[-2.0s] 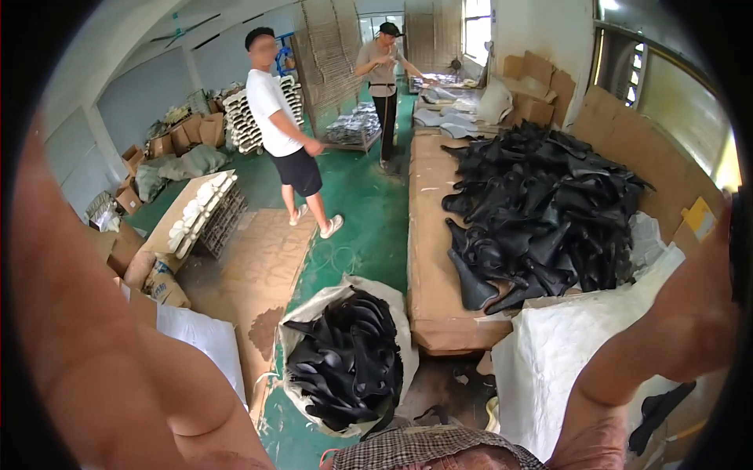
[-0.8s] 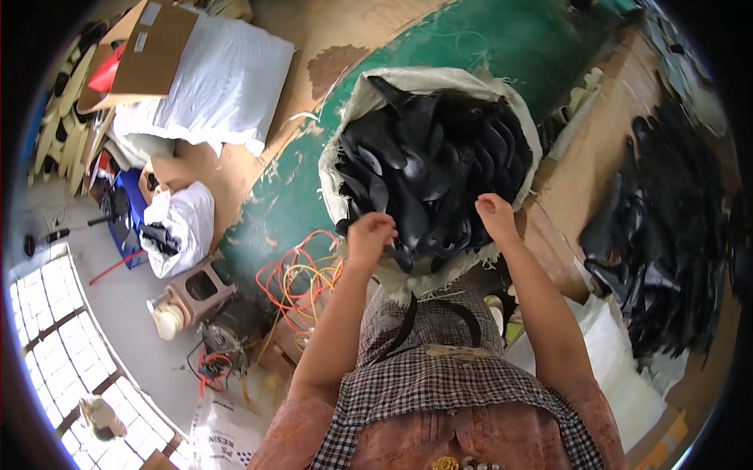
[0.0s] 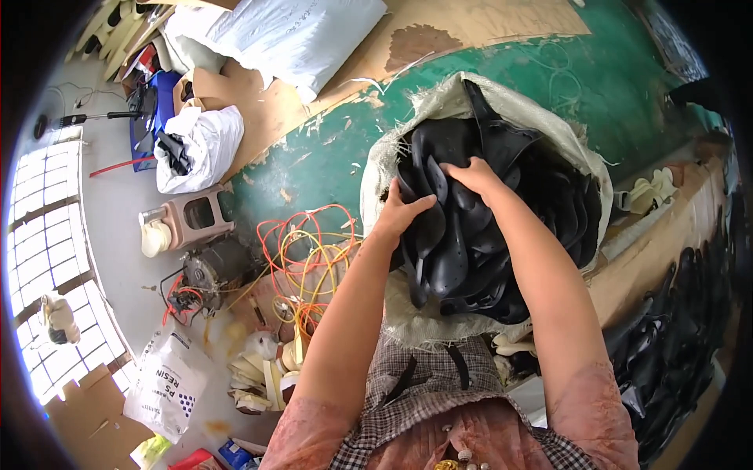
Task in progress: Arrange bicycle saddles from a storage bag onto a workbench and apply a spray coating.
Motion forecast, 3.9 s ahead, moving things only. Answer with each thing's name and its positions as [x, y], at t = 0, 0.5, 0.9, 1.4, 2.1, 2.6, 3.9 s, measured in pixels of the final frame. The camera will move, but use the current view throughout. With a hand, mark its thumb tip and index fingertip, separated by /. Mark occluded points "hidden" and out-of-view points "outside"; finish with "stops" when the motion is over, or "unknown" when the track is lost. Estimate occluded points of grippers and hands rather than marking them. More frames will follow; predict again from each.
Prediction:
first bunch of black saddles: [445, 217] [472, 178] [672, 365] outside outside outside outside
left hand: [432, 198]/[410, 181] [456, 204]/[422, 171] [614, 416]/[650, 350] outside outside outside outside
right hand: [441, 166]/[467, 165] [477, 230]/[479, 201] [600, 438]/[636, 403] outside outside outside outside

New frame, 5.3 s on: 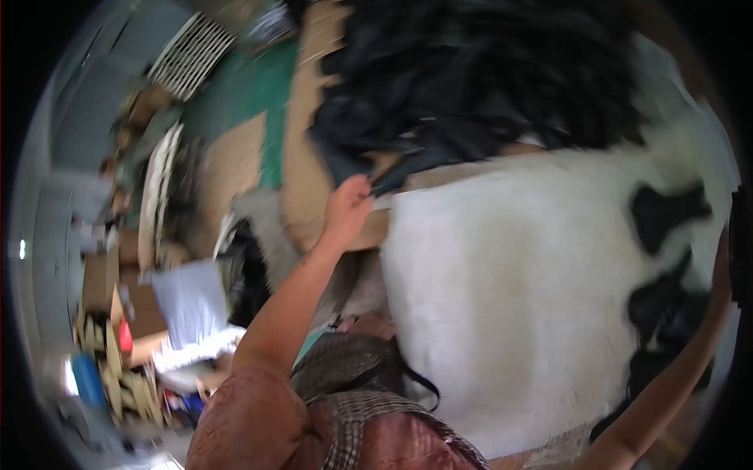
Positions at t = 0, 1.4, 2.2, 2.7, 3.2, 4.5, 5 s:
second bunch of black saddles: hidden [261, 272] [271, 268] [273, 272] [238, 279] [608, 320] [560, 310]
left hand: [359, 207]/[351, 185] [238, 283]/[250, 284] [260, 286]/[276, 289] [250, 287]/[269, 286] [223, 309]/[239, 301] [565, 350]/[596, 286] [478, 345]/[488, 278]

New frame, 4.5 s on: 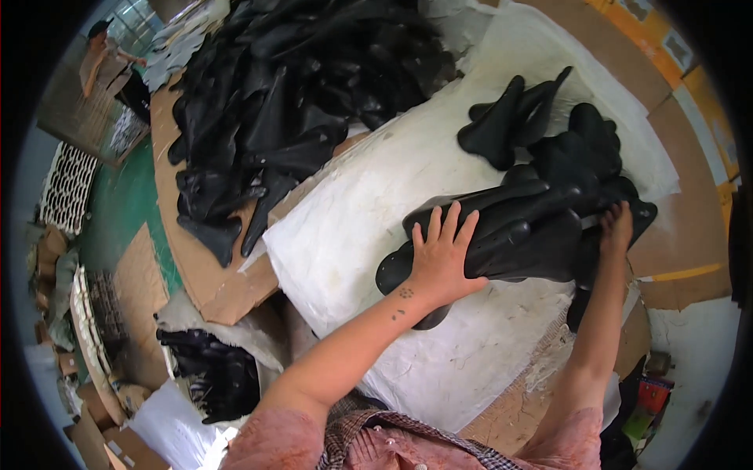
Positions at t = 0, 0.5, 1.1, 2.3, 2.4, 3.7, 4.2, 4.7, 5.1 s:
second bunch of black saddles: [518, 235] [464, 246] [473, 243] stops
black bicycle saddle: hidden hidden hidden hidden hidden [604, 201] [610, 193] [606, 361] [571, 329]
left hand: [479, 281]/[469, 211] [395, 319]/[369, 259] [448, 196]/[453, 157] [445, 203]/[436, 202] [445, 208]/[438, 204] [483, 136]/[470, 121] [486, 150]/[471, 129] [501, 123]/[492, 106] [315, 162]/[303, 132]
right hand: [623, 202]/[618, 200] [495, 199]/[503, 174] [544, 112]/[548, 101] [504, 322]/[507, 310] [455, 334]/[461, 320] [619, 187]/[625, 194] [637, 187]/[651, 187] [654, 364]/[664, 340] [634, 315]/[625, 309]

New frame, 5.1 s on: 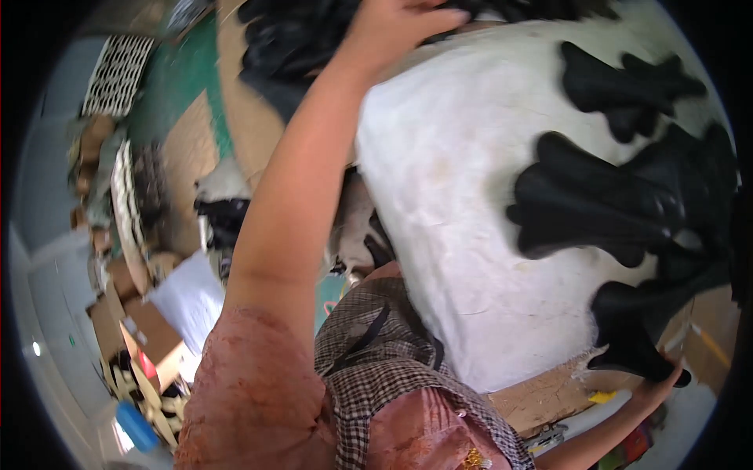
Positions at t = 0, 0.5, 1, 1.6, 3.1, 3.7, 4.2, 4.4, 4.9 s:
third bunch of black saddles: hidden hidden hidden hidden [248, 272] [248, 272] [274, 274] [271, 267] [274, 261]
black bicycle saddle: hidden [341, 266] [375, 270] [289, 236] hidden hidden hidden hidden hidden
black bicycle saddle: hidden [349, 242] [375, 227] [427, 310] hidden hidden hidden hidden hidden
left hand: [463, 20]/outside [354, 298]/[355, 293] [364, 272]/[359, 272] [293, 279]/[276, 244] [270, 299]/[273, 303] [253, 308]/[254, 294] [261, 295]/[265, 302] [256, 289]/[260, 298] [252, 282]/[262, 282]
right hand: [680, 361]/[676, 349] [365, 269]/[370, 260] [374, 257]/[380, 255] [496, 350]/[514, 330] [273, 258]/[276, 240] [248, 302]/[243, 288] [226, 236]/[227, 225] [262, 249]/[264, 236] [254, 258]/[256, 231]

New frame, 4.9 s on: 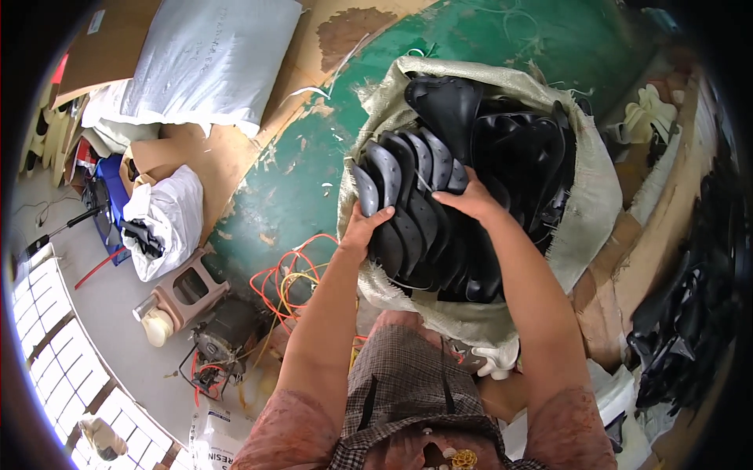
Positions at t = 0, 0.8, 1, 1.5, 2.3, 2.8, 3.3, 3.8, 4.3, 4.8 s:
third bunch of black saddles: [412, 200] [447, 245] [449, 253] [473, 273] outside [535, 466] outside outside stops
black bicycle saddle: hidden hidden hidden hidden hidden hidden hidden [613, 449] [606, 390] [606, 390]
left hand: [394, 211]/[373, 197] [423, 264]/[420, 242] [430, 266]/[428, 245] [433, 331]/[436, 285] outside outside outside outside/[620, 466] [615, 433]/[625, 426] [610, 458]/[607, 461]
right hand: [436, 197]/[463, 167] [483, 259]/[512, 240] [488, 265]/[523, 245] [529, 340]/[561, 307] outside outside outside outside outside outside

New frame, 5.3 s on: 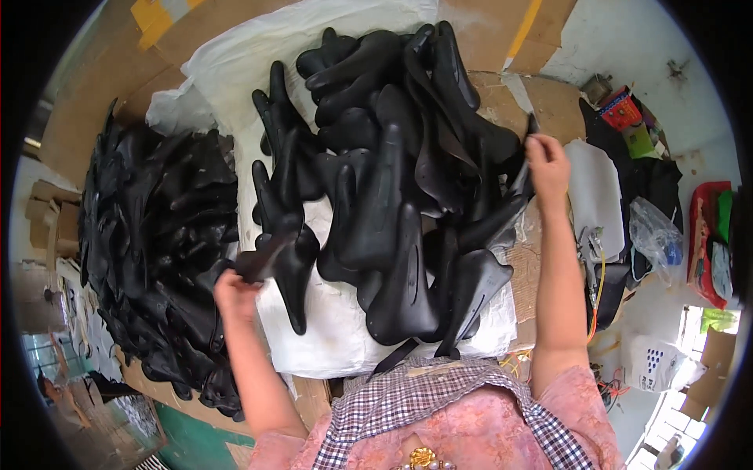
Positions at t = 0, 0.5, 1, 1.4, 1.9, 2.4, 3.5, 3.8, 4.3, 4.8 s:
black bicycle saddle: hidden [519, 143] [519, 143] [519, 143] [506, 148] [505, 104] [144, 323] hidden hidden hidden
black bicycle saddle: hidden [399, 312] [399, 312] [399, 312] [399, 312] [399, 312] [399, 312] [399, 312] [357, 314] [353, 305]
metal spray gun: [591, 247] [591, 247] [591, 247] [590, 242] [619, 270] [664, 309] [513, 432] [487, 452] outside outside
left hand: [236, 274]/[240, 264] [298, 309]/[281, 304] [405, 195]/[401, 187] [491, 105]/[481, 104] [500, 140]/[482, 127] [457, 105]/[458, 86] [144, 332]/[150, 319] [340, 300]/[346, 298] [329, 339]/[334, 327] [327, 330]/[333, 322]
right hand: [530, 140]/[530, 140] [542, 197]/[531, 177] [508, 201]/[506, 176] [575, 270]/[586, 246] [605, 287]/[615, 259] [660, 330]/[644, 276] [523, 416]/[522, 372] [507, 440]/[506, 399] outside/[509, 437] [504, 460]/[518, 423]

